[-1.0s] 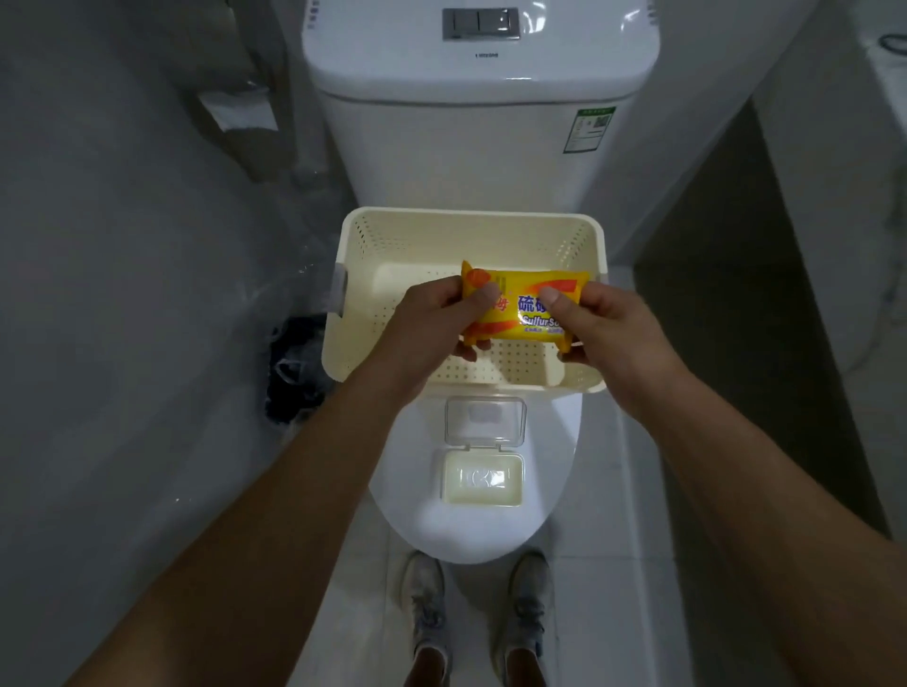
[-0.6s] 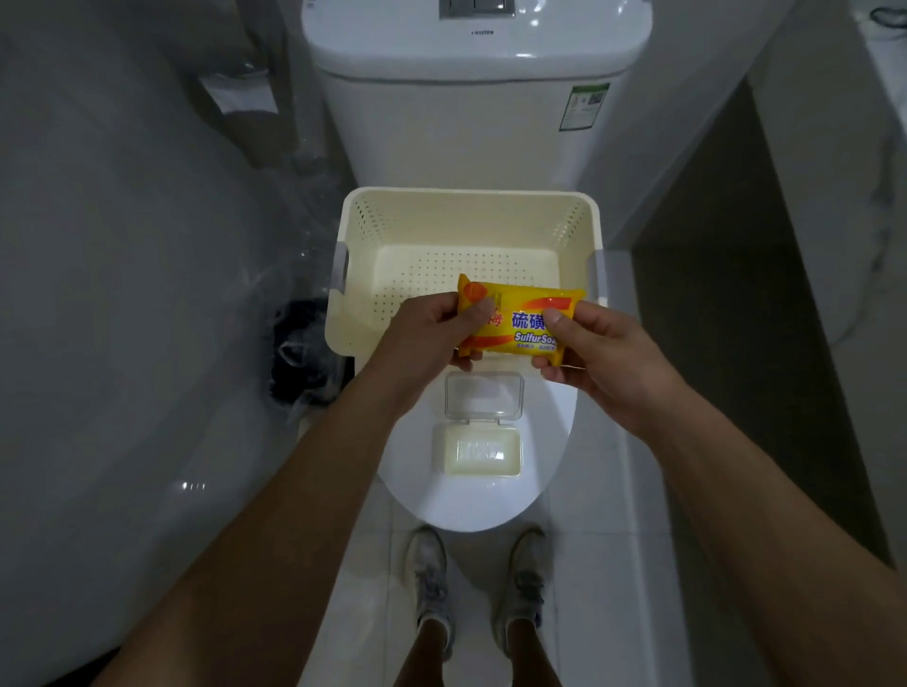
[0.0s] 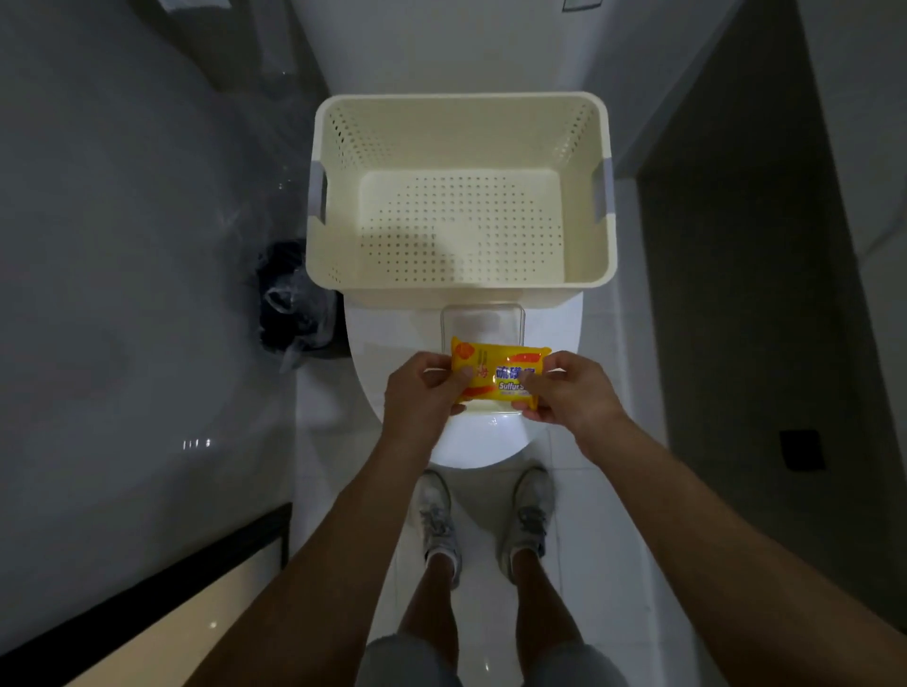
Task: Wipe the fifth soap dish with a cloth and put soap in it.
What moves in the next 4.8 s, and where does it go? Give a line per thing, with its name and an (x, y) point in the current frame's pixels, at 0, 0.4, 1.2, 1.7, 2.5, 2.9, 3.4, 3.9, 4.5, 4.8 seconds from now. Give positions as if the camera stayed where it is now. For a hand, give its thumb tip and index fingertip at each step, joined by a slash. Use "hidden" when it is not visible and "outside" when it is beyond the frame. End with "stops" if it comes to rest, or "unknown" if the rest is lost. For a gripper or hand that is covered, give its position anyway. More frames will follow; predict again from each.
yellow wrapped soap bar: (499, 373) (487, 387) (485, 386) (481, 386) (482, 389) (483, 392) (500, 396) (584, 291) hidden hidden
cream soap dish with clear hinged lid: (485, 398) (485, 398) (485, 398) (485, 398) (480, 386) (482, 390) (500, 395) (589, 293) hidden hidden
left hand: (469, 369)/(457, 366) (461, 385)/(454, 382) (451, 379)/(446, 374) (444, 382)/(439, 382) (428, 350)/(444, 342) (436, 385)/(439, 373) (464, 395)/(456, 384) (525, 274)/(514, 259) unknown
right hand: (520, 376)/(540, 376) (510, 386)/(514, 389) (517, 378)/(520, 379) (513, 379)/(522, 383) (548, 357)/(530, 344) (531, 394)/(529, 383) (532, 408)/(544, 406) (647, 306)/(652, 307) unknown

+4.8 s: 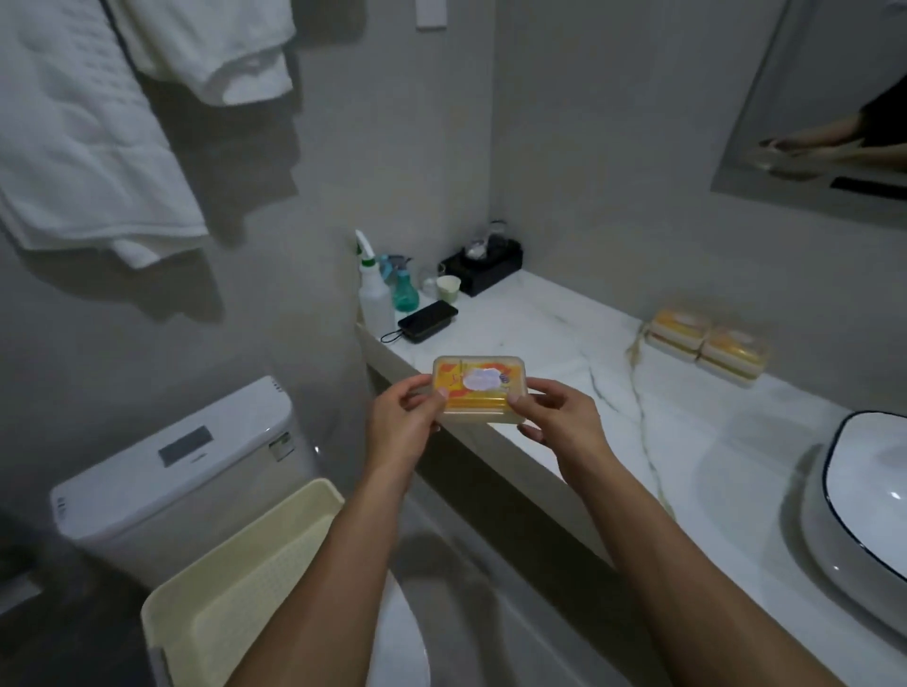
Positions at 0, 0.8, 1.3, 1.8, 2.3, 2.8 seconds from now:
yellow wrapped soap bar: (479, 385) (730, 338) (753, 317) (753, 322) (756, 327) (757, 330)
cream soap dish with clear hinged lid: (479, 390) (724, 346) (750, 324) (750, 329) (753, 334) (754, 336)
left hand: (442, 391)/(434, 376) (694, 336)/(688, 331) (722, 316)/(718, 310) (728, 322)/(726, 319) (725, 333)/(728, 322) (726, 336)/(725, 323)
right hand: (509, 394)/(522, 381) (754, 362)/(762, 357) (770, 337)/(781, 338) (771, 338)/(775, 339) (765, 352)/(777, 343) (769, 356)/(782, 348)

